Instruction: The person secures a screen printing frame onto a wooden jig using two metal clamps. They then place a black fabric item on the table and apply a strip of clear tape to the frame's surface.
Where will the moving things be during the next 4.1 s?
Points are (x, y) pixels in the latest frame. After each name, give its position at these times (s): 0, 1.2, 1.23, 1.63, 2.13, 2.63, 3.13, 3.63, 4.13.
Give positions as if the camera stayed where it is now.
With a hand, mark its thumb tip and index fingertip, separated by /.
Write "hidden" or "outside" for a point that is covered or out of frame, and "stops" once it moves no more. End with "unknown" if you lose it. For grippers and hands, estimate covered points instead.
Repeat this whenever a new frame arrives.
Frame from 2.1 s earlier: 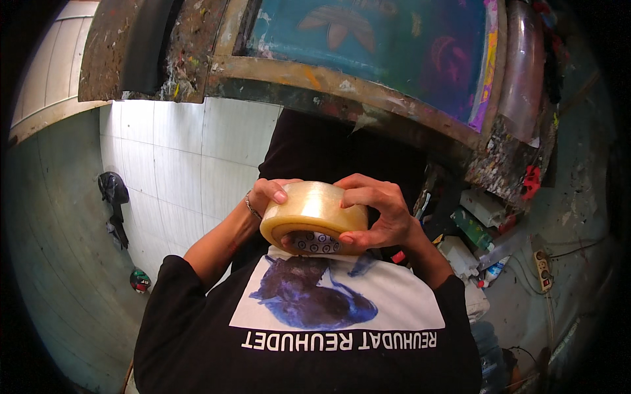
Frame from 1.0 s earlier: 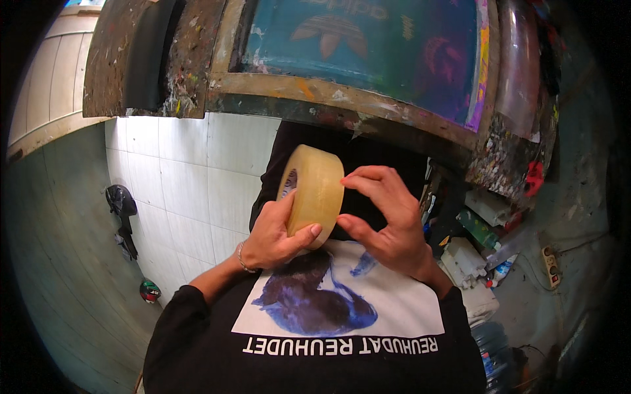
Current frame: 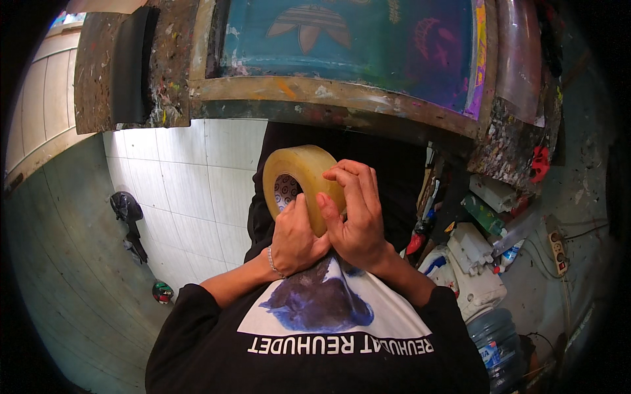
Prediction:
left hand: (335, 224)/(314, 201) (333, 216)/(312, 199) (333, 216)/(312, 199) (334, 213)/(314, 198) (333, 210)/(313, 193) (338, 210)/(317, 191) (348, 215)/(321, 195) (340, 227)/(314, 202) (334, 224)/(316, 198)
right hand: (322, 196)/(330, 178) (329, 190)/(333, 174) (328, 189)/(333, 173) (329, 189)/(334, 172) (330, 185)/(334, 169) (333, 185)/(336, 166) (347, 183)/(340, 172) (335, 188)/(336, 181) (334, 191)/(328, 174)

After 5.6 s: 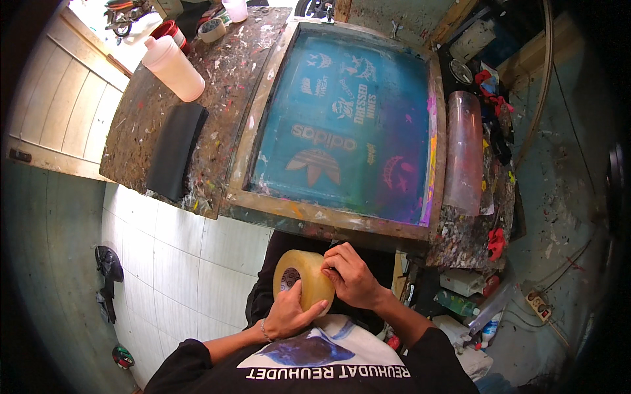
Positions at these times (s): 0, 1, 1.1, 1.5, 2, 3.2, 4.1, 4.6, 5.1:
large roll of clear packing tape: (302, 282) (311, 289) (310, 288) (308, 284) (303, 285) (321, 291) (350, 291) (394, 309) (459, 314)
strip of clear tape: hidden hidden hidden hidden hidden hidden (294, 254) (256, 280) (282, 393)
left hand: (326, 304)/(311, 287) (316, 277)/(320, 264) (312, 273)/(317, 264) (302, 283)/(306, 269) (295, 277)/(294, 270) (295, 272)/(295, 274) (245, 199)/(245, 199) (40, 120)/(57, 97) unknown
right hand: (326, 271)/(327, 267) (339, 271)/(339, 268) (337, 279)/(339, 273) (303, 317)/(321, 280) (299, 319)/(319, 278) (320, 325)/(321, 278) (337, 320)/(362, 273) (386, 316)/(380, 304) (440, 369)/(454, 343)

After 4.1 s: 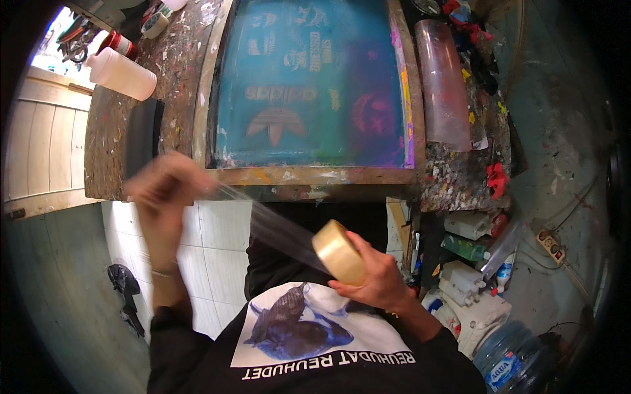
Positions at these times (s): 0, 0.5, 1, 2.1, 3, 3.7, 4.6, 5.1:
large roll of clear packing tape: (340, 253) (391, 267) (458, 276) (477, 192) stops
strip of clear tape: (264, 223) (219, 259) (136, 384) (49, 230) (348, 89) (354, 106) stops
right hand: (332, 286)/(350, 231) (383, 276)/(376, 263) (436, 350)/(456, 312) (467, 235)/(513, 201) (363, 242)/(354, 200) (342, 254)/(351, 204) (359, 199)/(354, 211) (361, 193)/(355, 206)

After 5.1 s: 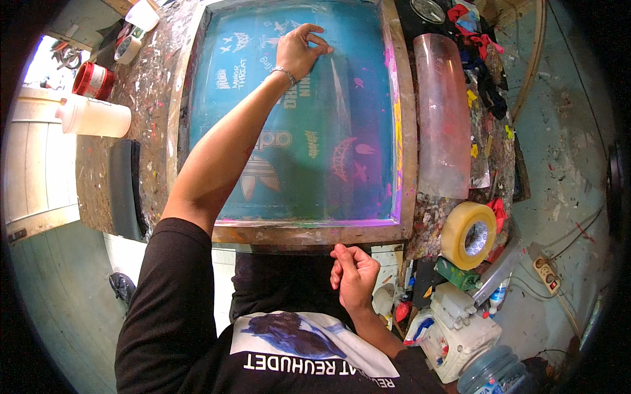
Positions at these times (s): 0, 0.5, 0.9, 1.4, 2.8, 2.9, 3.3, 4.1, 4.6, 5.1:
left hand: (331, 48)/(321, 32) (332, 49)/(323, 34) (340, 89)/(308, 31) (334, 101)/(306, 48) (339, 136)/(322, 74) (334, 121)/(313, 63) (346, 179)/(337, 116) (345, 200)/(344, 137) (327, 251)/(350, 209) (341, 296)/(365, 271)
right hand: (338, 245)/(333, 257) (339, 246)/(333, 257) (339, 245)/(332, 257) (344, 243)/(332, 253) (344, 244)/(332, 248) (340, 246)/(328, 249) (343, 245)/(332, 242) (319, 296)/(291, 287) (349, 285)/(330, 279) (450, 249)/(481, 233)

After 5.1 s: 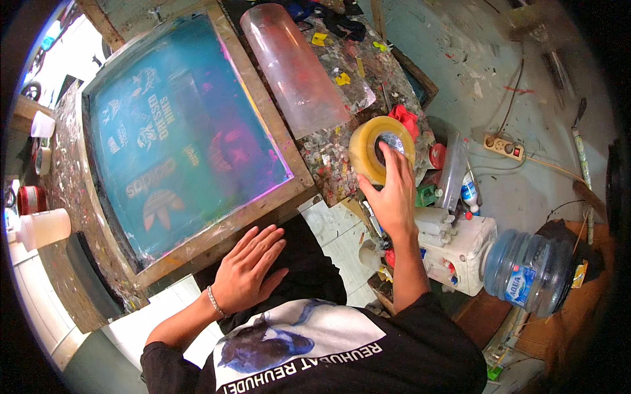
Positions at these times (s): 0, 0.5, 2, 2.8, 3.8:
large roll of clear packing tape: (382, 150) (383, 149) (383, 287) (386, 152) (381, 155)
strip of clear tape: hidden hidden hidden outside (212, 131)
left hand: (284, 269)/(285, 235) (341, 163)/(342, 159) unknown
right hand: (366, 174)/(386, 141) (375, 185)/(385, 163) (364, 393)/(398, 332) (354, 171)/(364, 134) (275, 251)/(253, 209)

